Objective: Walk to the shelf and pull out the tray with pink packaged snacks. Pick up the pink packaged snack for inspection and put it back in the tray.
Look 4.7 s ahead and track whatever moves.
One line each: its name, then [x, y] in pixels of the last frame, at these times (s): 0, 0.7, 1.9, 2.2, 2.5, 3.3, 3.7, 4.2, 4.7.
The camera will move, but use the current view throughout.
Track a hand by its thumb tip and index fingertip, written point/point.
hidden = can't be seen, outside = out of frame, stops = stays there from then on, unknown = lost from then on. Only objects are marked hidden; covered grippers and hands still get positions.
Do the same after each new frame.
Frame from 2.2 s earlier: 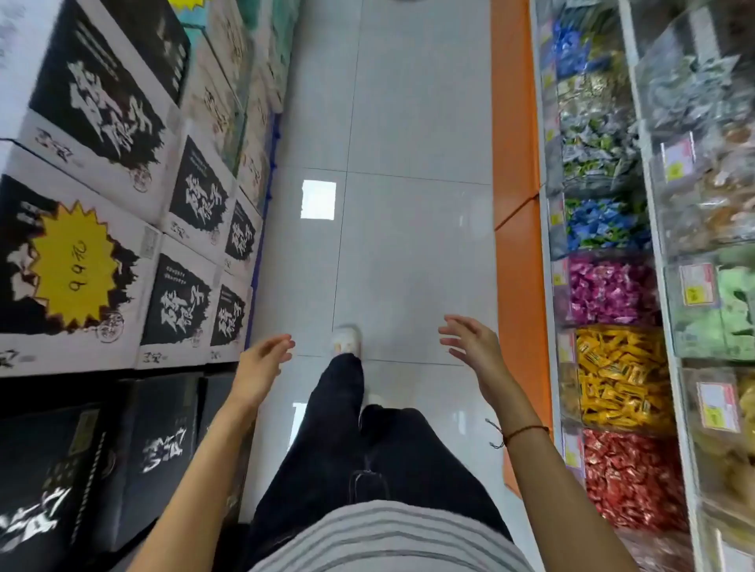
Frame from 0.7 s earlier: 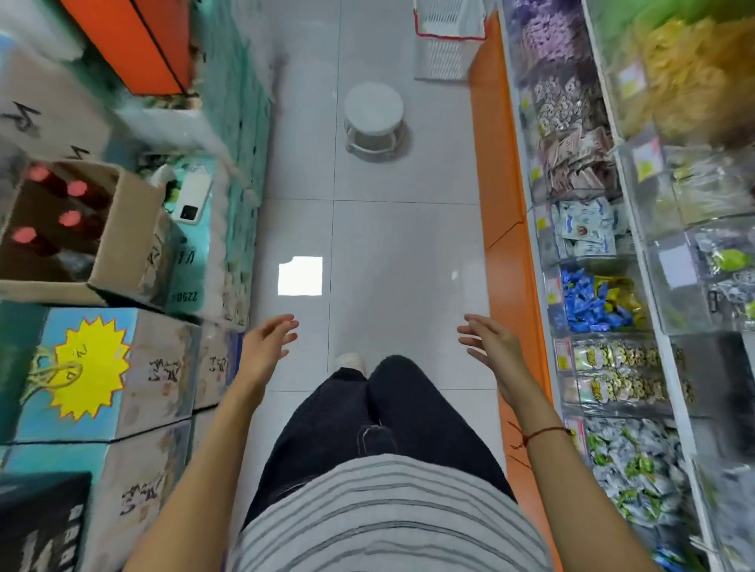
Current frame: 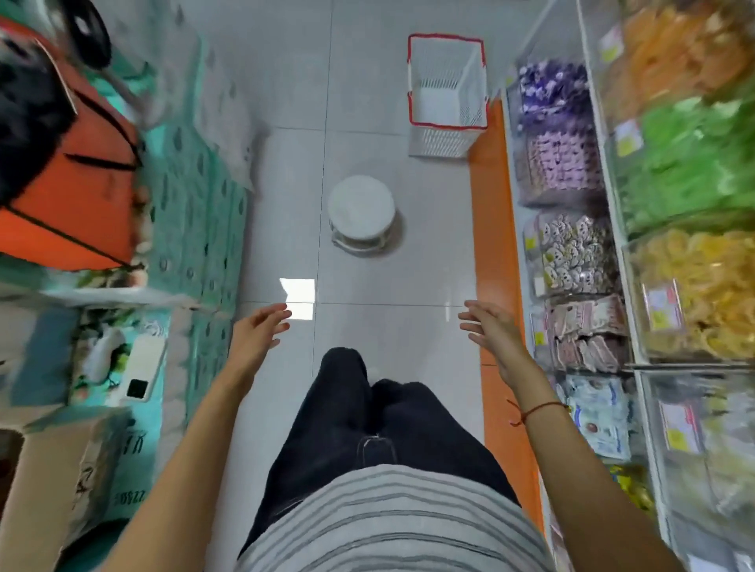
clear tray of pink snacks: [562, 165] [562, 165] [562, 165] [559, 160] [551, 161] [554, 158] [536, 153] [534, 156] [528, 156]
left hand: [282, 311]/[288, 306] [395, 64]/[399, 69] [544, 126]/[552, 125] [541, 130]/[551, 129] [531, 134]/[545, 130] [548, 129]/[552, 132] [541, 119]/[541, 124] [533, 127]/[554, 115] [534, 125]/[547, 123]
right hand: [470, 308]/[462, 303] [519, 152]/[516, 149] [545, 189]/[563, 192] [548, 190]/[563, 193] [545, 188]/[556, 194] [560, 185]/[550, 184] [553, 178]/[542, 180] [546, 184]/[567, 181] [567, 146]/[579, 147]

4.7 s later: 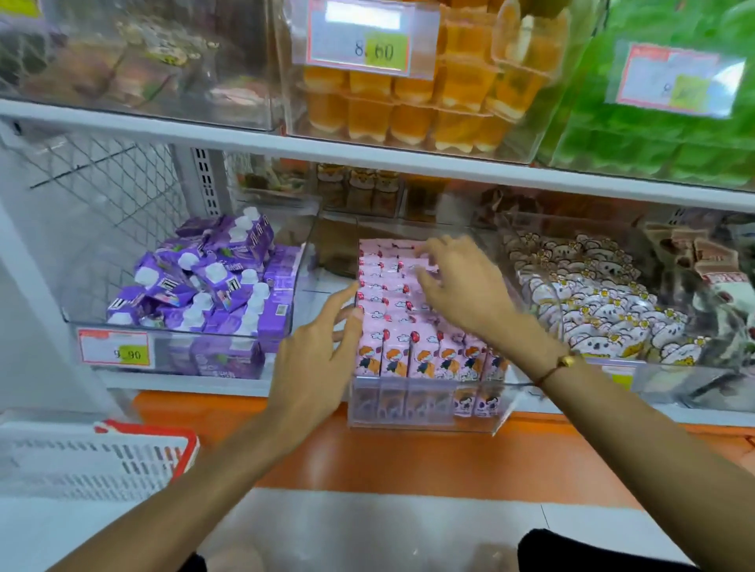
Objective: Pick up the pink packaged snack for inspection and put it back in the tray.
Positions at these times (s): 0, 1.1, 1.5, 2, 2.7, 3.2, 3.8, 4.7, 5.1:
pink wrapped snack bar: hidden [398, 218] [388, 297] [394, 274] [386, 262] [380, 256] [367, 254] [357, 230] [358, 212]
left hand: [358, 311]/[366, 280] [350, 290]/[353, 281] [376, 299]/[381, 278] [392, 300]/[383, 272] [400, 288]/[375, 254] [382, 256]/[389, 249] [370, 286]/[370, 247] [349, 246]/[345, 211] [364, 219]/[352, 191]
right hand: [418, 264]/[420, 247] [426, 211]/[419, 211] [414, 258]/[403, 259] [405, 262]/[399, 239] [393, 239]/[385, 222] [393, 247]/[384, 236] [378, 273]/[377, 233] [393, 245]/[393, 230] [366, 260]/[364, 237]

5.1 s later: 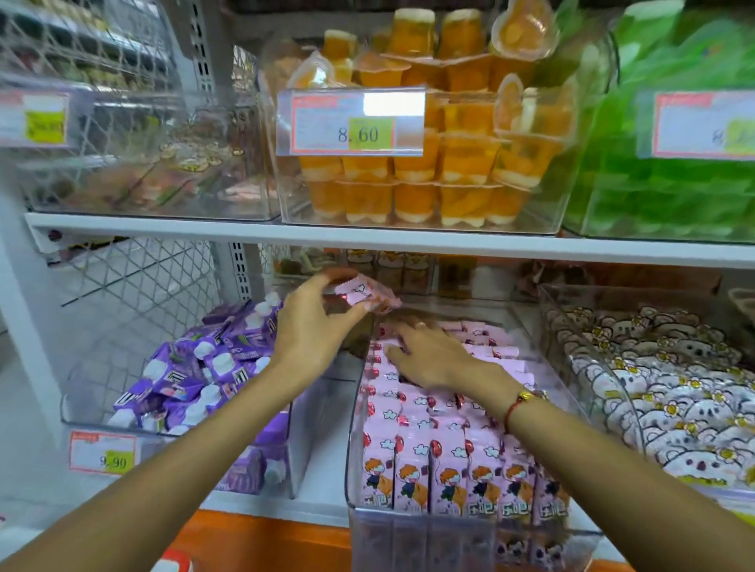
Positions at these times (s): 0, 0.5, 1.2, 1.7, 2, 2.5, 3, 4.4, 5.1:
pink wrapped snack bar: hidden hidden hidden hidden hidden [390, 316] [432, 351] [432, 377] [399, 351]
left hand: [375, 301]/[362, 272] [383, 301]/[378, 268] [378, 301]/[369, 271] [374, 334]/[371, 309] [366, 399]/[374, 358] [367, 394]/[362, 363] [432, 382]/[425, 335] [421, 383]/[436, 364] [415, 379]/[394, 334]
right hand: [384, 344]/[383, 317] [391, 344]/[385, 336] [388, 343]/[378, 332] [396, 330]/[380, 316] [387, 334]/[380, 324] [389, 304]/[389, 305] [460, 319]/[452, 313] [433, 354]/[430, 343] [420, 380]/[433, 298]

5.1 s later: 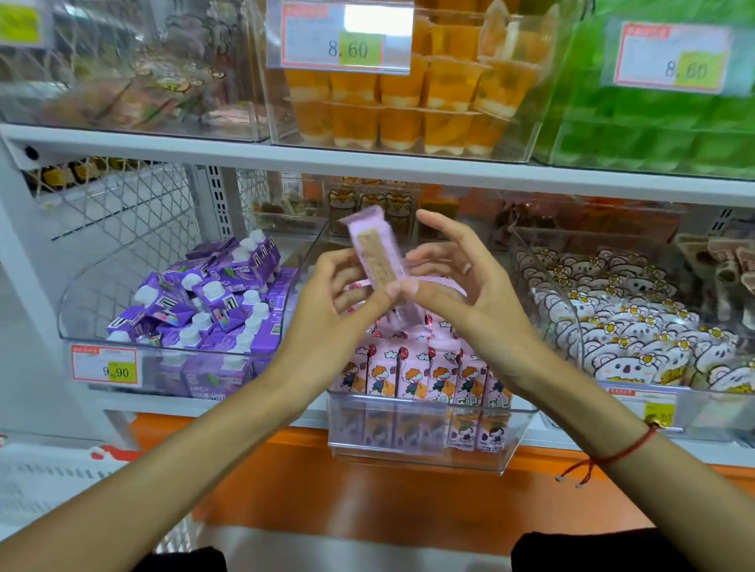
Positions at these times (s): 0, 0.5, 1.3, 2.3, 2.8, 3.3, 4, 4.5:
pink wrapped snack bar: [382, 264] [393, 262] [335, 226] [376, 245] hidden hidden hidden hidden
left hand: [396, 288]/[378, 252] [378, 280]/[358, 220] [334, 234]/[327, 202] [369, 249]/[372, 218] [348, 322]/[349, 289] [343, 320]/[351, 286] [366, 295]/[364, 261] [429, 323]/[426, 280]
right hand: [400, 286]/[414, 216] [432, 254]/[413, 251] [381, 269]/[377, 264] [379, 274]/[373, 270] [369, 268]/[361, 266] [376, 282]/[370, 274] [458, 250]/[452, 254] [457, 244]/[440, 250]

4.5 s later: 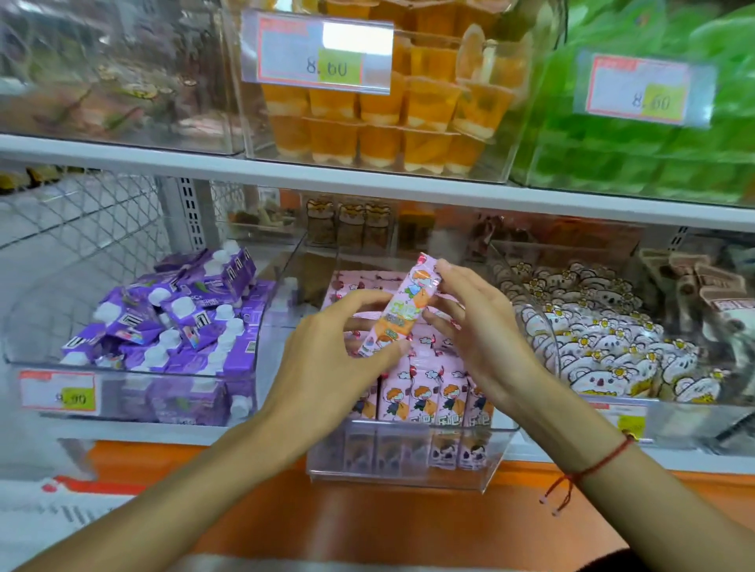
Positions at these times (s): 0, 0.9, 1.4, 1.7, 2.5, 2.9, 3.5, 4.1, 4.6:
pink wrapped snack bar: [403, 307] [383, 296] [382, 299] [373, 271] [365, 287] [360, 279] [296, 242] [348, 271] hidden
left hand: [411, 343]/[407, 299] [385, 326]/[388, 273] [383, 319]/[373, 269] [382, 303]/[373, 256] [351, 283]/[352, 263] [344, 270]/[344, 251] [290, 249]/[276, 213] [342, 276]/[351, 249] [327, 337]/[326, 320]
right hand: [437, 262]/[421, 268] [407, 285]/[399, 274] [375, 322]/[389, 280] [395, 302]/[387, 258] [389, 320]/[385, 289] [392, 321]/[389, 277] [349, 292]/[353, 287] [351, 302]/[340, 303] [343, 293]/[349, 307]

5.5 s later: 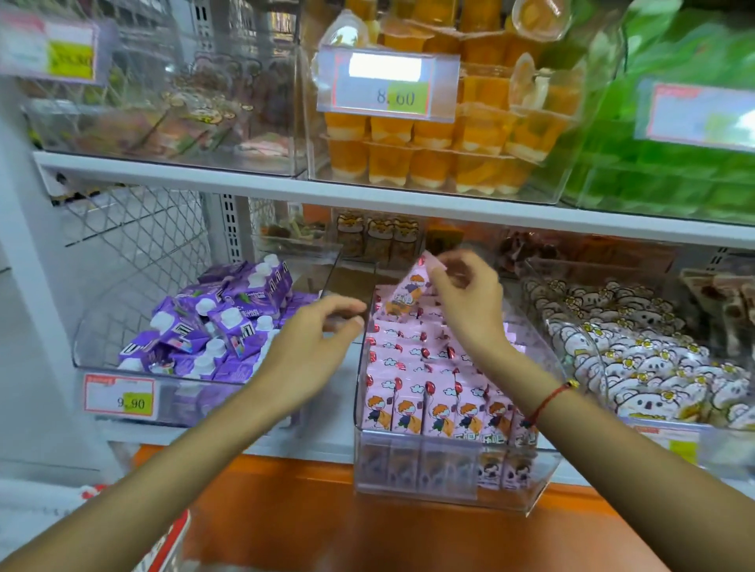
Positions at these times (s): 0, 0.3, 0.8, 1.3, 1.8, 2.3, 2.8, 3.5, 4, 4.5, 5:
pink wrapped snack bar: [409, 289] [463, 302] [453, 331] [451, 311] [439, 312] [434, 312] [430, 306] [414, 289] [395, 275] [383, 280] [393, 302]
left hand: [360, 318]/[371, 308] [415, 319]/[418, 277] [451, 362]/[460, 322] [451, 350]/[437, 303] [448, 351]/[440, 299] [438, 341]/[433, 297] [418, 309]/[406, 275] [402, 304]/[402, 282] [391, 288]/[377, 247] [384, 289]/[397, 248] [393, 304]/[403, 284]
right hand: [430, 257]/[431, 267] [506, 266]/[500, 269] [486, 292]/[474, 291] [457, 298]/[454, 285] [443, 313]/[438, 289] [440, 341]/[444, 297] [451, 311]/[441, 288] [427, 337]/[431, 286] [430, 298]/[431, 268] [396, 335]/[389, 312] [403, 334]/[389, 311]

